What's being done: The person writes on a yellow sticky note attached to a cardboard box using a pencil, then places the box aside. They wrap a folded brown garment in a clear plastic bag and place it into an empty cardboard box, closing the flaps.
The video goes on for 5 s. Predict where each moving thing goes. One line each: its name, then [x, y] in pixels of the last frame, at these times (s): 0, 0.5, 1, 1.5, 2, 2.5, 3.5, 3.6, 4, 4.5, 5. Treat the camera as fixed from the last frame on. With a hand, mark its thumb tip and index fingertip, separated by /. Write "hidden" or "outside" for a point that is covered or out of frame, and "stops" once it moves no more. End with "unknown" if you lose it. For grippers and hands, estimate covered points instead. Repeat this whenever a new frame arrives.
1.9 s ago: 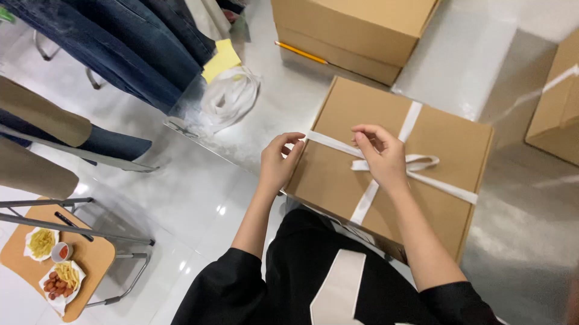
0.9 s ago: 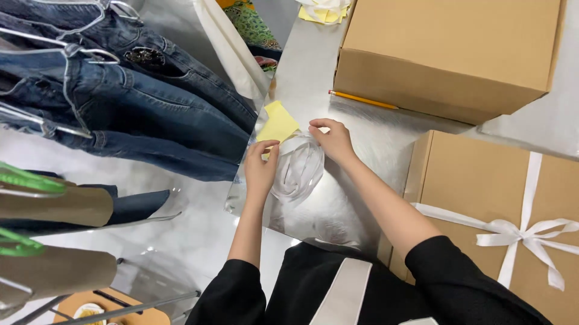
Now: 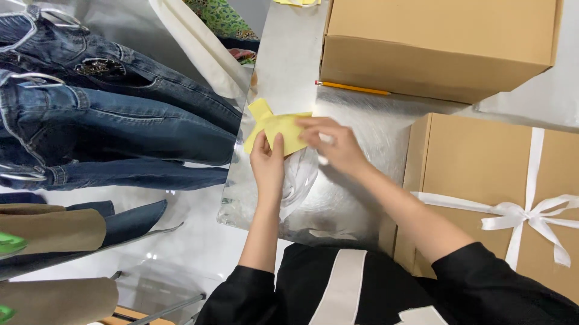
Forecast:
yellow sticky note: [286, 134] [321, 163] [381, 175] outside outside outside outside stops
yellow pencil: [354, 88] [345, 108] [419, 125] outside outside outside outside stops
left hand: [278, 134]/[273, 124] [309, 162]/[305, 147] [361, 169]/[353, 164] [550, 177]/[549, 167] outside [574, 165]/[578, 146] [561, 175]/[556, 137] [565, 176]/[553, 134] [562, 175]/[547, 132] [570, 176]/[549, 135] [570, 176]/[547, 135]
right hand: [304, 138]/[302, 138] [358, 114]/[357, 106] [418, 123]/[405, 115] outside outside outside [566, 144]/[569, 155] [570, 144]/[572, 155] [567, 145]/[571, 157] [570, 143]/[572, 156] [572, 144]/[572, 157]

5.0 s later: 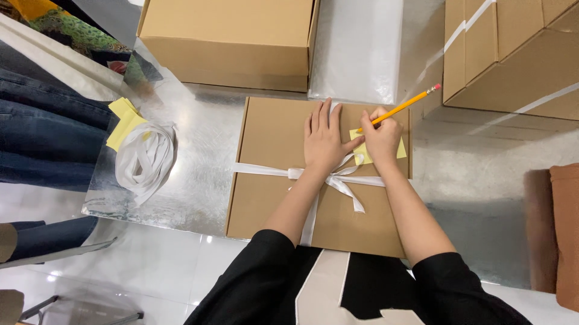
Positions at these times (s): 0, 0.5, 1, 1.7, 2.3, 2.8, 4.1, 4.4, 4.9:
yellow pencil: [399, 108] [401, 108] [405, 109] [408, 105] [410, 104] [414, 105] [419, 101] [429, 98] [424, 99]
right hand: [366, 113]/[369, 125] [371, 113]/[373, 125] [374, 113]/[376, 124] [374, 112]/[378, 122] [379, 111]/[381, 122] [381, 110]/[384, 120] [387, 112]/[388, 120] [393, 107]/[392, 117] [393, 109]/[394, 119]

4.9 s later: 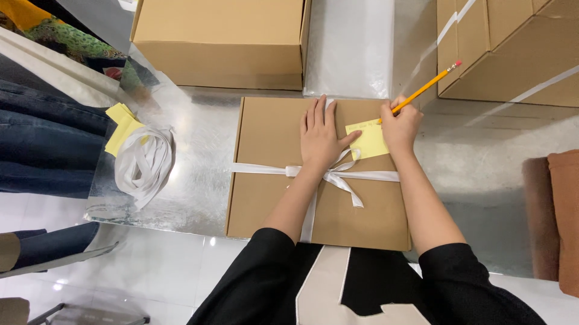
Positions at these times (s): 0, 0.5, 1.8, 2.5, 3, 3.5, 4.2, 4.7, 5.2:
yellow pencil: [419, 92] [422, 94] [393, 103] [408, 99] [396, 101] [401, 100] [404, 101] [425, 109] [398, 136]
right hand: [388, 103]/[389, 113] [391, 104]/[392, 113] [361, 111]/[366, 122] [374, 104]/[376, 116] [361, 110]/[368, 121] [368, 110]/[371, 122] [373, 107]/[376, 119] [383, 99]/[382, 107] [391, 120]/[394, 119]

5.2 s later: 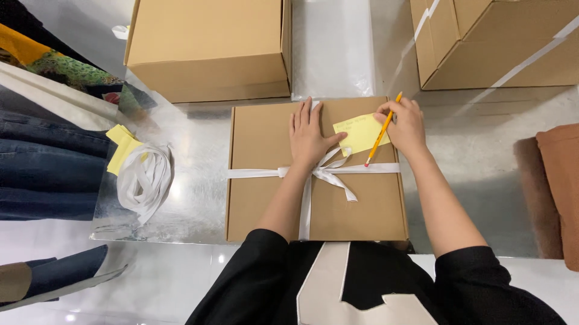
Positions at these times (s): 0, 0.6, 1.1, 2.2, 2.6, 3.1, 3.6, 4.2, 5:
yellow sticky note: [361, 134] [344, 130] [343, 134] [336, 128] [331, 129] [338, 128] stops
yellow pencil: [384, 129] [371, 130] [369, 135] [357, 121] [341, 112] [363, 111] [332, 110] [355, 116] [366, 117]
left hand: [346, 137]/[322, 103] [314, 122]/[302, 112] [311, 127]/[304, 118] [315, 138]/[315, 118] [317, 138]/[315, 117] [319, 138]/[312, 117] [317, 138]/[311, 115] [320, 139]/[311, 117] [328, 141]/[312, 116]
right hand: [375, 114]/[378, 113] [358, 115]/[364, 114] [354, 117]/[360, 115] [342, 109]/[350, 106] [321, 114]/[345, 98] [352, 103]/[365, 97] [318, 109]/[332, 92] [343, 104]/[352, 100] [350, 113]/[350, 97]

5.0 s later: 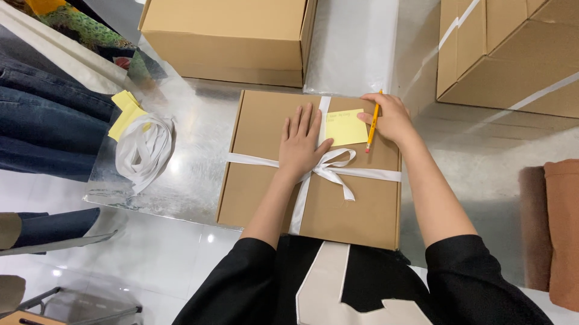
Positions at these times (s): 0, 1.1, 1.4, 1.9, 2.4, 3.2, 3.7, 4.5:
yellow pencil: [375, 121] [291, 91] [226, 103] [196, 89] [197, 80] stops
left hand: [333, 140]/[320, 112] [313, 122]/[304, 99] [232, 102]/[242, 111] [206, 90]/[207, 94] [202, 87]/[204, 86] [238, 132]/[242, 130] [330, 141]/[324, 118] [355, 134]/[353, 114]
right hand: [359, 114]/[362, 98] [310, 100]/[314, 87] [244, 106]/[240, 98] [232, 107]/[240, 92] [236, 108]/[243, 94] [376, 146]/[379, 133] [359, 130]/[361, 113] [357, 132]/[362, 113]

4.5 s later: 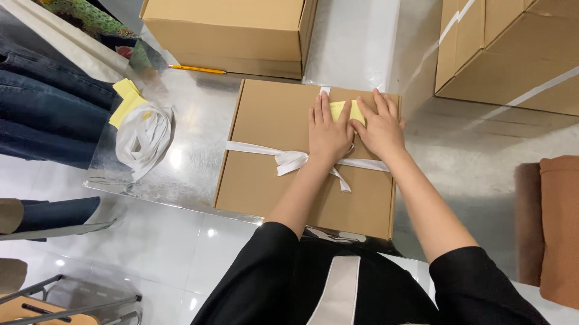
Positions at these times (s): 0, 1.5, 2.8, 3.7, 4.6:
flat cardboard box with white ribbon bow: [312, 156] [312, 156] [312, 156] [301, 169] outside
left hand: [351, 123]/[349, 103] [348, 125]/[332, 99] [345, 121]/[329, 87] [219, 170]/[217, 162] outside
right hand: [353, 120]/[358, 102] [353, 124]/[357, 105] [376, 141]/[392, 113] [367, 225]/[378, 220] outside

